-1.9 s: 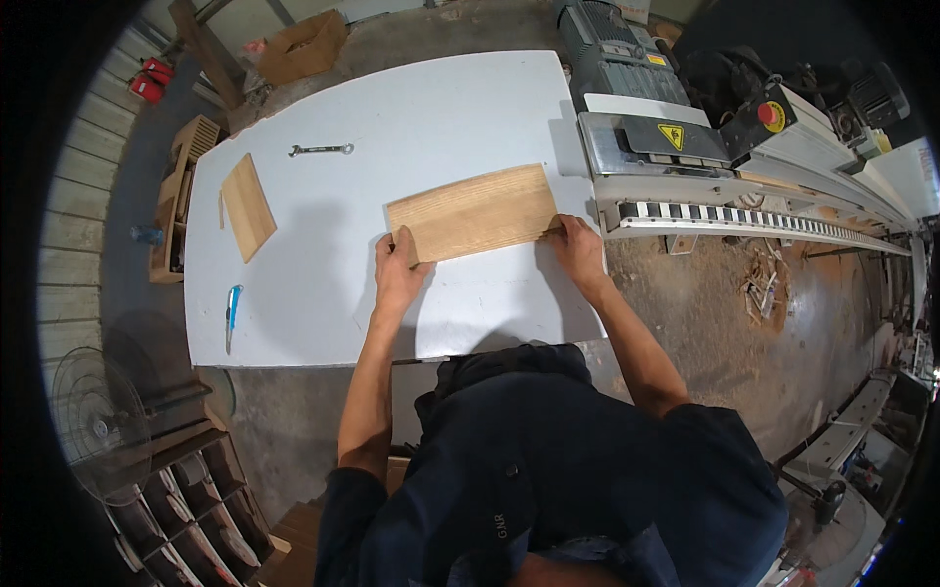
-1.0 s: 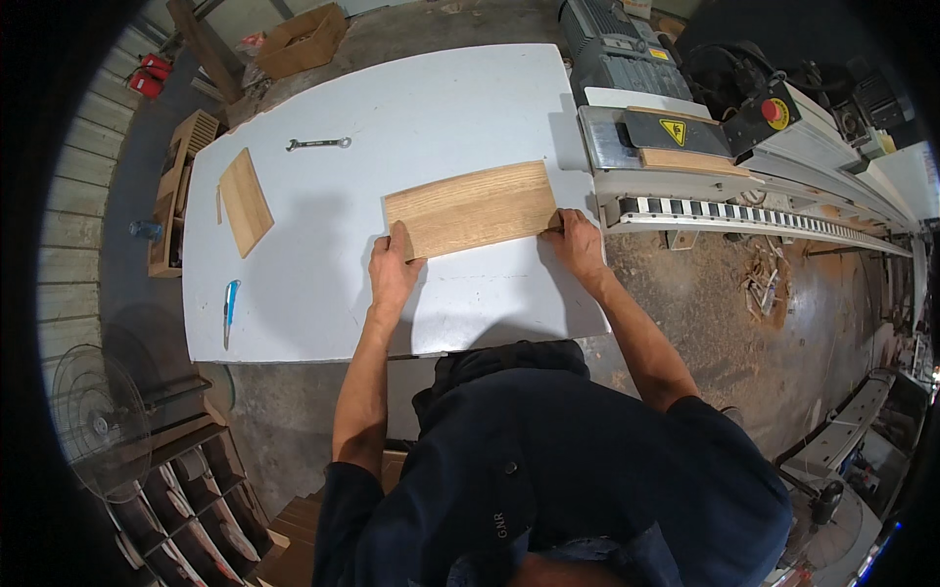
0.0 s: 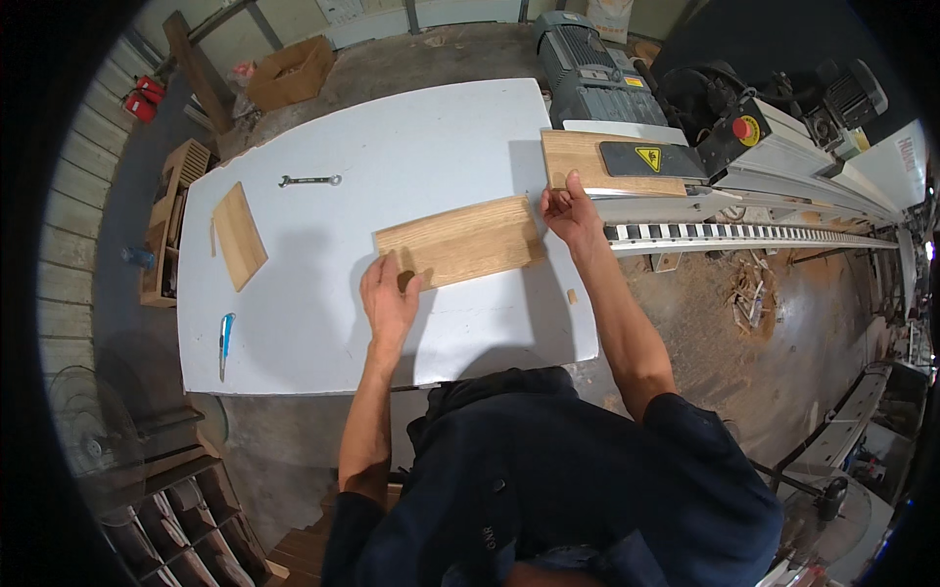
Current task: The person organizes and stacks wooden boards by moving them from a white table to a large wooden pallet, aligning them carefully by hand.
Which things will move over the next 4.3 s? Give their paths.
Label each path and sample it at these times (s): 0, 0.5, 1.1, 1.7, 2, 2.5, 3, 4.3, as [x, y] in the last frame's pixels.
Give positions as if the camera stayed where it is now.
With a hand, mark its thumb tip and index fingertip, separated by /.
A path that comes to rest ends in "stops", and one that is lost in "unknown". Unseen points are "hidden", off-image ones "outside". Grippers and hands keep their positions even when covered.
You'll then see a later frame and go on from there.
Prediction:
stack of wooden boards: [458, 244] [414, 256] [465, 246] stops
light wooden board: [605, 163] [495, 218] [447, 246] [440, 237] [439, 235] [454, 243] [450, 251] hidden
light wooden board: hidden hidden hidden hidden hidden [703, 189] [703, 189] [462, 248]
left hand: [418, 279]/[398, 254] [465, 260]/[452, 237] [406, 284]/[388, 256] [408, 290]/[389, 257] [399, 271]/[383, 257] [395, 282]/[386, 269] [401, 280]/[385, 266] [409, 291]/[387, 261]
right hand: [570, 178]/[558, 187] [497, 260]/[496, 260] [544, 264]/[551, 245] [543, 263]/[546, 253] [540, 248]/[544, 247] [535, 256]/[534, 255] [545, 234]/[544, 235] [539, 268]/[544, 250]

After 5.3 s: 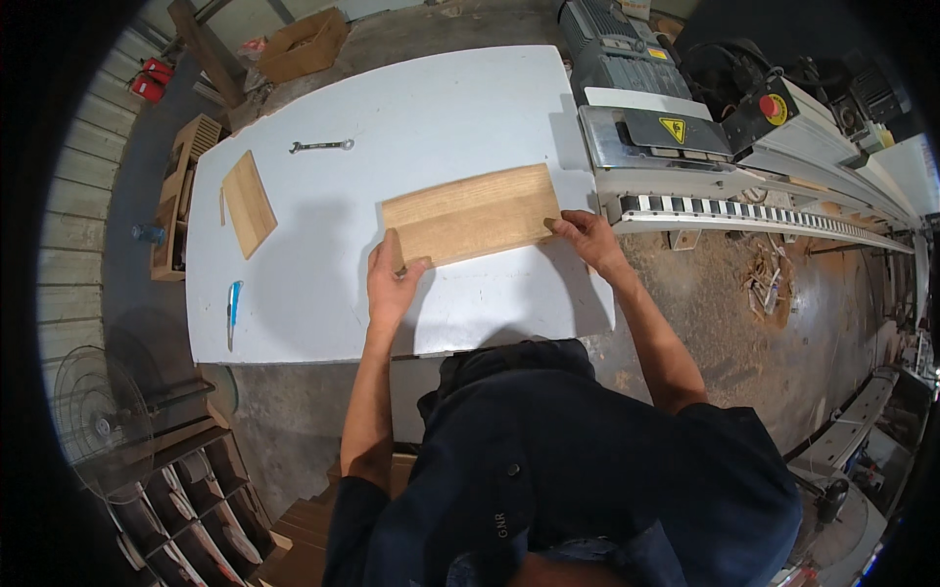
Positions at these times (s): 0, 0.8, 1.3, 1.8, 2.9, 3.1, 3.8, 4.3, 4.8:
stack of wooden boards: [470, 216] [461, 223] [466, 231] [467, 234] [382, 295] [310, 400] outside outside outside
light wooden board: [470, 214] hidden hidden hidden hidden hidden outside outside outside
left hand: [420, 259]/[393, 235] [401, 254]/[369, 229] [405, 272]/[373, 240] [404, 278]/[373, 248] [352, 418]/[301, 394] [334, 547]/[284, 545] outside outside outside
right hand: [553, 224]/[557, 219] [533, 226]/[552, 192] [536, 238]/[553, 191] [543, 243]/[552, 206] [489, 221]/[473, 197] [365, 278]/[344, 266] outside outside outside

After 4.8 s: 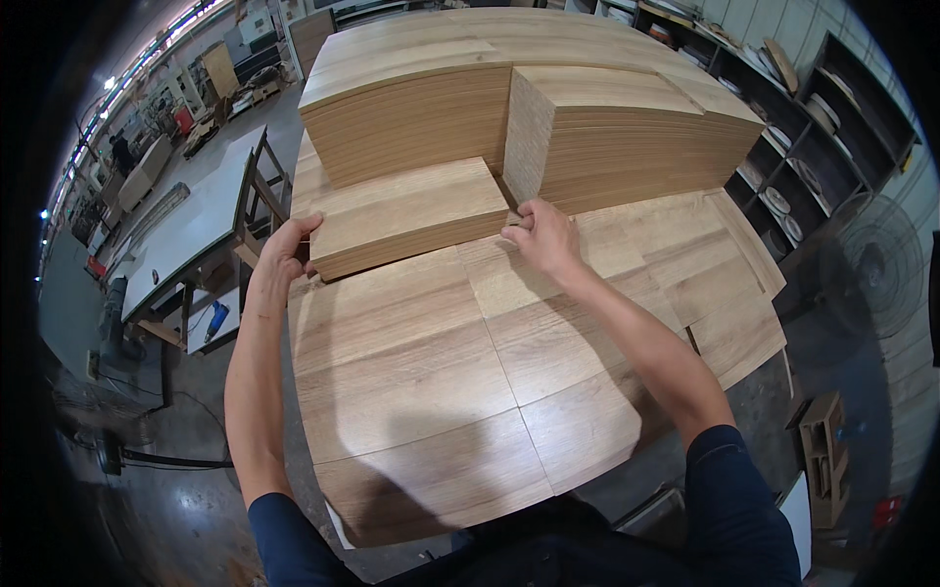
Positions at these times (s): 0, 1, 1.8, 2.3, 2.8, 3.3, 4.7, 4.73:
stack of wooden boards: [410, 219] [433, 210] [449, 210] [459, 209] stops
light wooden board: [408, 208] [430, 198] [402, 192] [600, 93] [617, 94] [608, 92] [608, 83] [608, 83]
left hand: [320, 211]/[322, 223] [373, 258]/[349, 222] [281, 234]/[286, 205] [489, 100]/[490, 99] [557, 116]/[520, 88] [540, 109]/[509, 84] [440, 233]/[428, 190] [419, 234]/[401, 192]
right hand: [502, 234]/[522, 217] [531, 223]/[549, 225] [519, 211]/[505, 227] [695, 120]/[684, 133] [689, 110]/[689, 136] [681, 112]/[687, 137] [766, 442]/[755, 450] [759, 458]/[748, 466]

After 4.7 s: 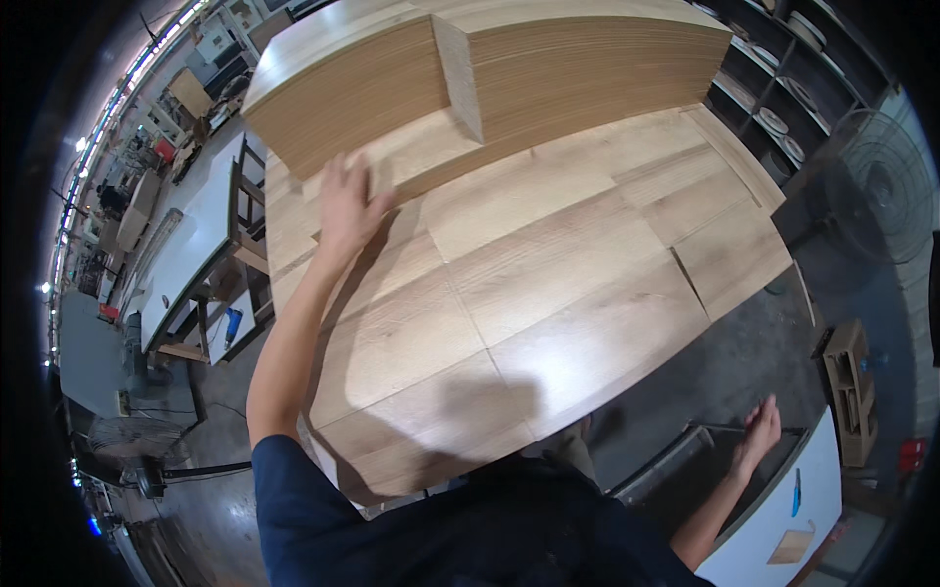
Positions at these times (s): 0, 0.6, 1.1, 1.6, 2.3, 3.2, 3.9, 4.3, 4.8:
left hand: [383, 193]/[359, 158] [306, 177]/[304, 170] [759, 483]/[770, 391] outside outside outside outside unknown
right hand: [774, 398]/[763, 406] [719, 481]/[713, 478] outside outside outside outside outside outside outside

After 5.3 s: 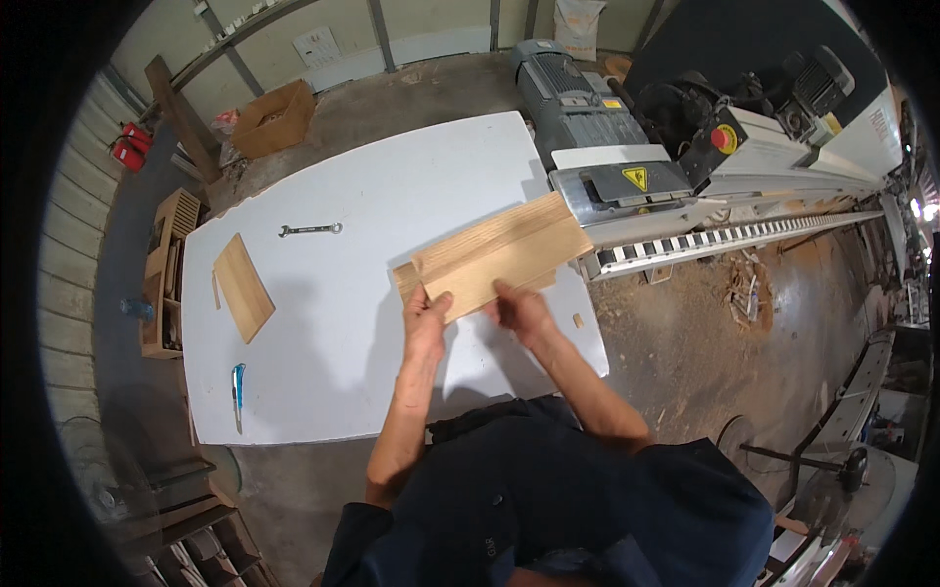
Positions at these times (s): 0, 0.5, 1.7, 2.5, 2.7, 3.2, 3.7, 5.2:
stack of wooden boards: [411, 280] [471, 272] [473, 280] [475, 276] [470, 278] [474, 276] [421, 295] [467, 277]
light wooden board: [502, 255] [476, 267] [478, 275] [479, 272] [473, 275] [477, 275] hidden hidden
light wooden board: hidden hidden [596, 193] [596, 193] [596, 193] [598, 191] [527, 257] [467, 274]
left hand: [447, 292]/[443, 274] [428, 322]/[400, 285] [435, 330]/[408, 292] [449, 320]/[412, 289] [445, 323]/[408, 293] [443, 319]/[409, 290] [475, 297]/[467, 277] [411, 302]/[379, 295]
right hand: [499, 283]/[492, 290] [548, 284]/[566, 248] [540, 280]/[550, 269] [547, 232]/[550, 245] [536, 233]/[543, 246] [575, 207]/[572, 221] [506, 292]/[504, 294] [544, 252]/[550, 248]

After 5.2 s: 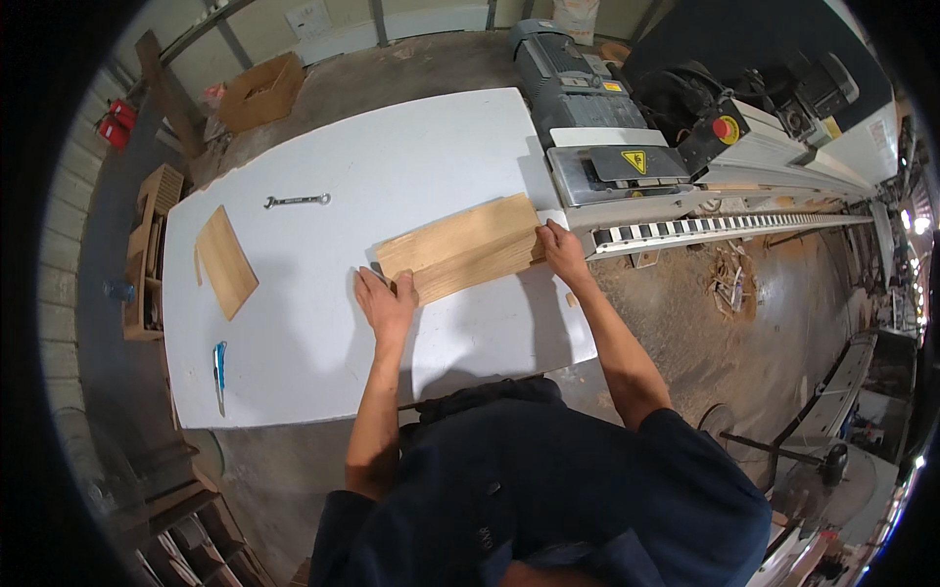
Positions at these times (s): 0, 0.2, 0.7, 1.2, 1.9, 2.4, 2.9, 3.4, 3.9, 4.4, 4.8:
stack of wooden boards: [460, 251] [460, 251] [465, 250] [466, 258] [437, 273] [459, 265] [463, 261] [460, 269] [464, 276] [465, 276] [462, 292]
light wooden board: [460, 248] [460, 248] [465, 249] [466, 256] [437, 270] hidden hidden hidden hidden hidden hidden
light wooden board: hidden hidden [681, 187] [681, 187] [540, 204] [461, 259] [464, 258] hidden hidden hidden hidden
left hand: [401, 275]/[368, 268] [408, 270]/[403, 272] [405, 266]/[408, 268] [404, 283]/[401, 275] [452, 261]/[444, 248] [398, 279]/[389, 265] [416, 267]/[407, 271] [406, 306]/[373, 269] [410, 313]/[375, 272] [400, 314]/[370, 264] [402, 335]/[377, 287]
right hand: [539, 229]/[545, 226] [540, 235]/[540, 225] [542, 244]/[539, 229] [551, 222]/[546, 222] [525, 233]/[517, 231] [539, 249]/[550, 234] [516, 231]/[531, 236] [524, 287]/[540, 237] [522, 293]/[550, 236] [537, 290]/[552, 238] [542, 299]/[549, 248]

